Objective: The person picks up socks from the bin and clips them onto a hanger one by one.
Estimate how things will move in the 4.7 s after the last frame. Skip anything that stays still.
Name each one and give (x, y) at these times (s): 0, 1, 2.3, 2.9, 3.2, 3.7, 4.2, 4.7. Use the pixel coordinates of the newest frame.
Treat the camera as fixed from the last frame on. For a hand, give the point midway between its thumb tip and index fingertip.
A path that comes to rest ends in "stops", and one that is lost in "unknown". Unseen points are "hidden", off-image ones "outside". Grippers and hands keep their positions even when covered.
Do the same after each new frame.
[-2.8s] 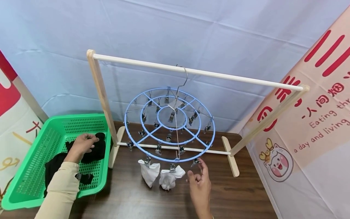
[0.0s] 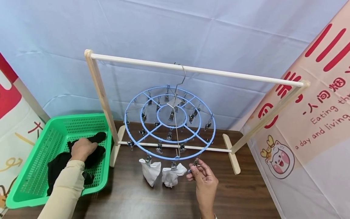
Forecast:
black sock: (95, 156) (94, 148) (102, 147) (103, 149) (100, 158) (105, 154) (105, 166) (107, 162)
left hand: (97, 147) (96, 134) (107, 138) (100, 142) (102, 145) (105, 152) (112, 155) (110, 153)
right hand: (198, 163) (200, 165) (201, 165) (201, 165) (200, 166) (200, 168) (199, 171) (194, 172)

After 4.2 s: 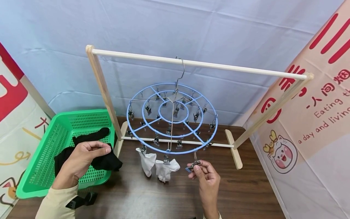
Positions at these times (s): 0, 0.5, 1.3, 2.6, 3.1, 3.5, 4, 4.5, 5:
black sock: (107, 160) (110, 156) (109, 165) (122, 178) (137, 182) (147, 183) (153, 183) (157, 185) (160, 184)
left hand: (114, 150) (113, 147) (115, 154) (127, 167) (142, 171) (151, 172) (157, 173) (163, 174) (167, 174)
right hand: (199, 165) (194, 167) (189, 166) (177, 168) (174, 168) (175, 168) (176, 168) (178, 169) (179, 169)

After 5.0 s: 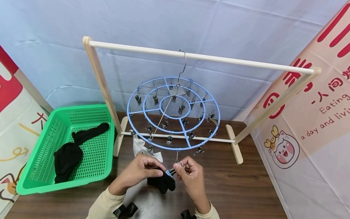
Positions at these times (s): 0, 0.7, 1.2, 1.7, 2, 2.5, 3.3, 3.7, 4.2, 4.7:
black sock: (162, 181) (164, 181) (164, 180) (165, 181) (163, 181) (163, 180) (163, 184) (164, 181) (165, 177) (167, 173)
left hand: (168, 172) (171, 170) (171, 168) (170, 171) (168, 171) (168, 168) (170, 167) (171, 166) (173, 163) (168, 162)
right hand: (181, 166) (185, 169) (184, 167) (184, 167) (186, 166) stops

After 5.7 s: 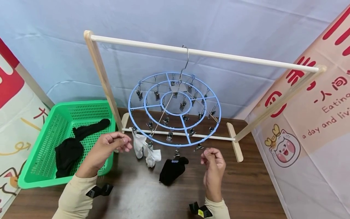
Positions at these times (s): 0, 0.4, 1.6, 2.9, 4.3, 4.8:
left hand: (133, 140) (119, 134) (84, 125) (85, 120) (82, 125) (81, 125)
right hand: (210, 152) (207, 147) (200, 147) (203, 148) stops

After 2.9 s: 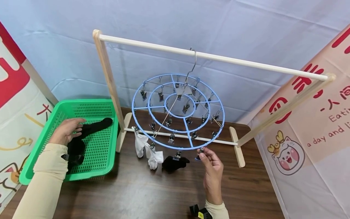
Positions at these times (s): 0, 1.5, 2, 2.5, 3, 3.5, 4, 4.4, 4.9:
black sock: (94, 127) (94, 127) (96, 126) (93, 127) (89, 128) (99, 131) (111, 151) (123, 160) (140, 165)

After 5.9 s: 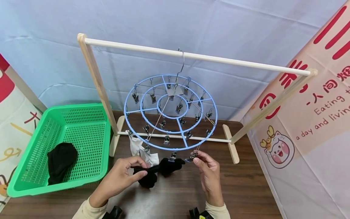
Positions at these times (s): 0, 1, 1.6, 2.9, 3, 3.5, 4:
black sock: (147, 176) (152, 191) (155, 188) (163, 186) (163, 186) (164, 186) (165, 184)
left hand: (151, 171) (163, 183) (168, 179) (175, 174) stops
right hand: (199, 156) (188, 166) (185, 162) (183, 163) stops

